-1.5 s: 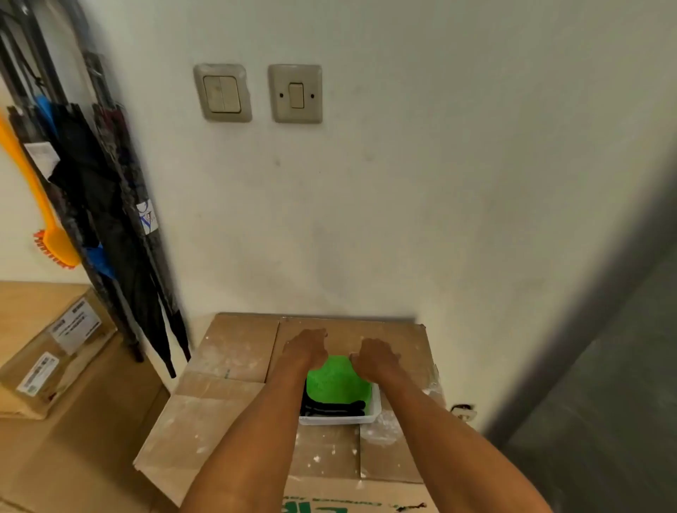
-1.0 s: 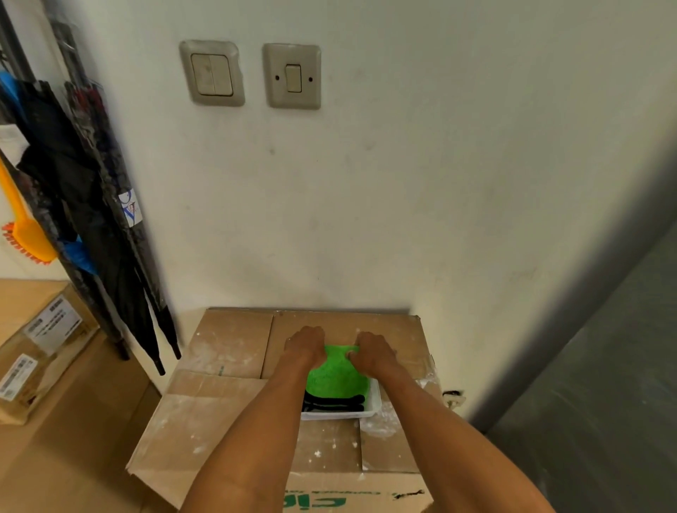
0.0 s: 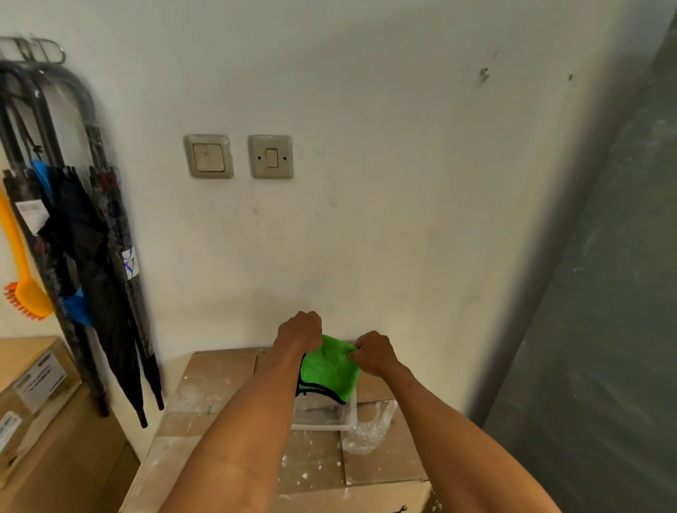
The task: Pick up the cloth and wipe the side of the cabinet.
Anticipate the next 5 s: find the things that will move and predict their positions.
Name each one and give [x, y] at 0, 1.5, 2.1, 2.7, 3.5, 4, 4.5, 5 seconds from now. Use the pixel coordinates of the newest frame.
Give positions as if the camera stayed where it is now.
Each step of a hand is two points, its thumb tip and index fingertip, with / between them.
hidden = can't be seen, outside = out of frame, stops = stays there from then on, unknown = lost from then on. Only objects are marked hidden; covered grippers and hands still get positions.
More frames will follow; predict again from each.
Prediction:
green cloth with black trim: [328, 369] outside outside outside outside outside outside outside
left hand: [308, 338]/[314, 333] outside outside outside outside outside outside outside
right hand: [358, 356]/[364, 363] outside outside outside unknown

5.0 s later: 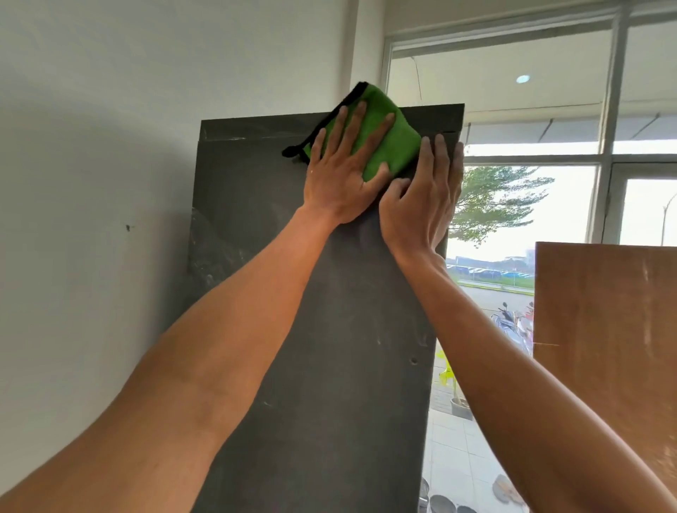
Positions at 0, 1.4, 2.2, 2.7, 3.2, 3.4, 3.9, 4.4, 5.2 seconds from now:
green cloth with black trim: [364, 134] [209, 193] [205, 291] [215, 307] [237, 260] [251, 296] [286, 271] [317, 269] [326, 251]
left hand: [378, 165]/[377, 119] [229, 203]/[210, 172] [223, 312]/[207, 275] [235, 328]/[224, 289] [267, 290]/[257, 252] [274, 314]/[266, 273] [311, 297]/[301, 254] [351, 297]/[334, 249] [282, 265]/[275, 222]
right hand: [410, 182]/[429, 144] [309, 198]/[321, 168] [264, 236]/[269, 202] [263, 243]/[268, 212] [272, 231]/[279, 207] [278, 239]/[283, 215] [313, 244]/[317, 218] [341, 241]/[336, 218] [295, 246]/[323, 207]

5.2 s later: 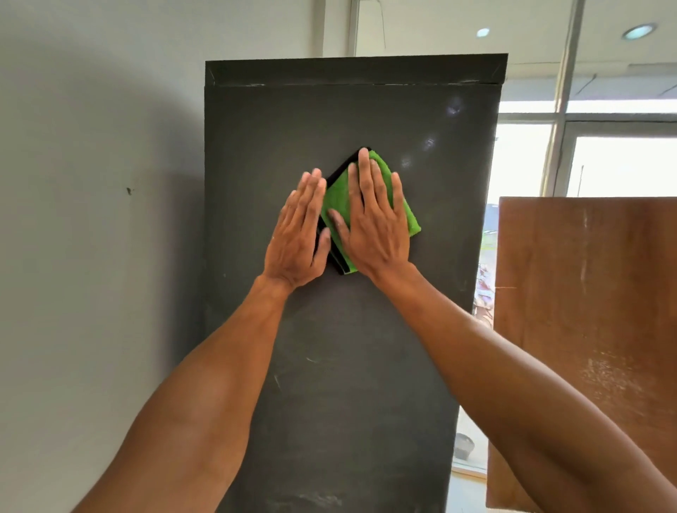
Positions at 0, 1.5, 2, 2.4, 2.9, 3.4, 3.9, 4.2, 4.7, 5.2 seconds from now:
green cloth with black trim: [367, 208] [440, 240] [421, 344] [419, 300] [374, 270] [340, 266] [299, 283] [278, 310] [257, 290] [237, 290]
left hand: [319, 226]/[312, 180] [327, 226]/[323, 188] [326, 243]/[324, 206] [324, 245]/[322, 210] [306, 263]/[308, 228] [279, 292]/[278, 254] [246, 316]/[244, 279] [232, 343]/[229, 294] [209, 341]/[210, 302] [192, 343]/[194, 310]
right hand: [335, 205]/[362, 164] [420, 250]/[420, 216] [403, 347]/[396, 316] [397, 322]/[394, 289] [354, 287]/[350, 253] [320, 284]/[315, 252] [283, 299]/[273, 268] [263, 331]/[249, 303] [239, 307]/[226, 278] [217, 313]/[203, 283]

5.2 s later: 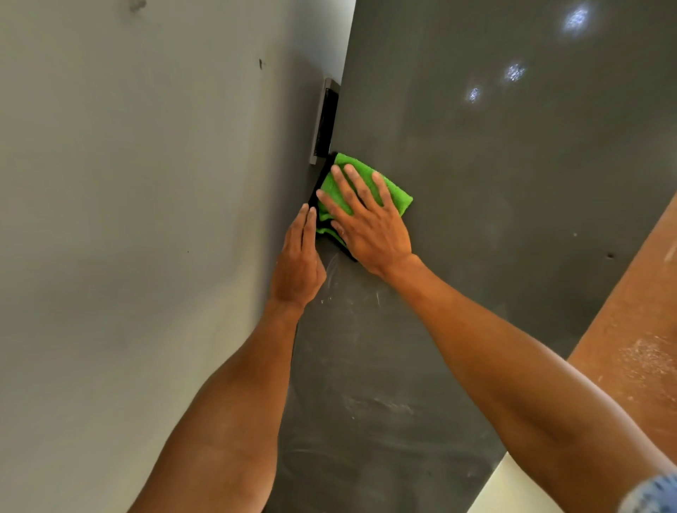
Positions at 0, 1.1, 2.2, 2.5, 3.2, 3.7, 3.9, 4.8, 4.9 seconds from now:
green cloth with black trim: [358, 201] [341, 243] [329, 337] [326, 322] [314, 385] [306, 417] [303, 422] [294, 477] [291, 484]
left hand: [304, 248]/[307, 215] [368, 247]/[340, 219] [344, 338]/[320, 313] [344, 327]/[320, 300] [330, 391]/[306, 366] [321, 420]/[300, 398] [320, 426]/[298, 405] [306, 480]/[287, 463] [304, 486]/[285, 470]
right hand: [334, 221]/[324, 188] [376, 240]/[367, 215] [359, 339]/[363, 295] [359, 338]/[365, 299] [348, 404]/[356, 375] [342, 429]/[346, 404] [340, 438]/[341, 410] [329, 495]/[328, 471] [327, 499]/[325, 476]

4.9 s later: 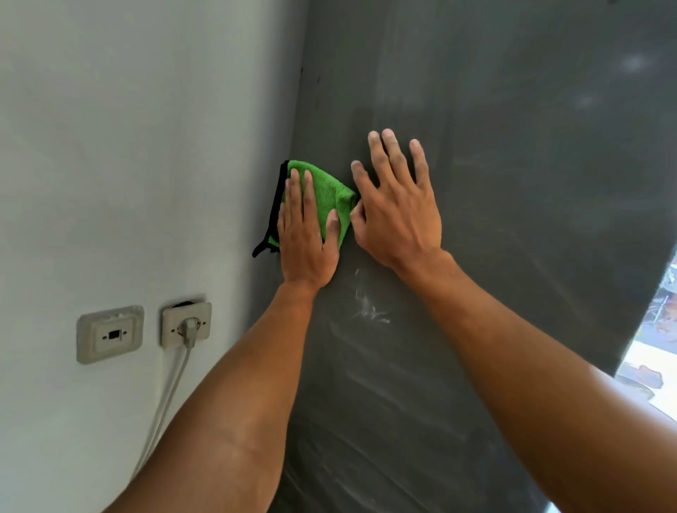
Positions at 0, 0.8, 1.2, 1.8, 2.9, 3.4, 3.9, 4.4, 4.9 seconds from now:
green cloth with black trim: [310, 206] [291, 301] [284, 335] [274, 410] [268, 493] [268, 499] [270, 502] outside outside
left hand: [330, 212]/[302, 179] [307, 305]/[283, 276] [298, 341]/[276, 312] [287, 415]/[264, 386] [270, 489]/[247, 470] [271, 492]/[247, 476] [276, 494]/[250, 482] outside/[268, 508] outside
right hand: [364, 199]/[365, 162] [328, 306]/[331, 272] [315, 346]/[319, 317] [308, 396]/[306, 371] [296, 430]/[293, 408] [291, 449]/[293, 432] [288, 482]/[292, 456] outside/[288, 493] outside

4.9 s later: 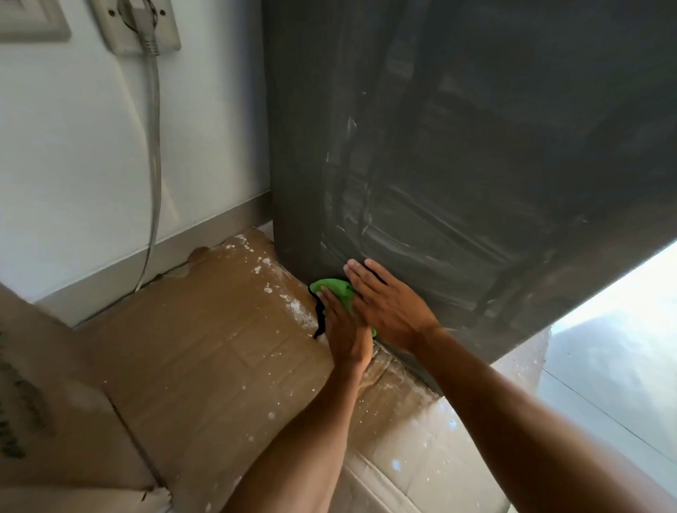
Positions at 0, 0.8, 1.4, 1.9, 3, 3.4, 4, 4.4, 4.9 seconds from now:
green cloth with black trim: [336, 301] [383, 340] [410, 367] [414, 377] [429, 387] [442, 397] [277, 263] [288, 264] [397, 349]
left hand: [363, 301]/[326, 291] [408, 343]/[367, 326] [446, 370]/[399, 353] [413, 397]/[402, 350] [368, 345]/[342, 308] [379, 339]/[342, 306] [295, 313]/[274, 296] [269, 304]/[249, 279] [331, 315]/[319, 274]
right hand: [362, 302]/[344, 275] [405, 335]/[405, 326] [420, 349]/[415, 338] [457, 424]/[443, 411] [443, 410]/[439, 398] [449, 423]/[439, 409] [284, 286]/[274, 273] [296, 288]/[287, 271] [415, 397]/[398, 371]

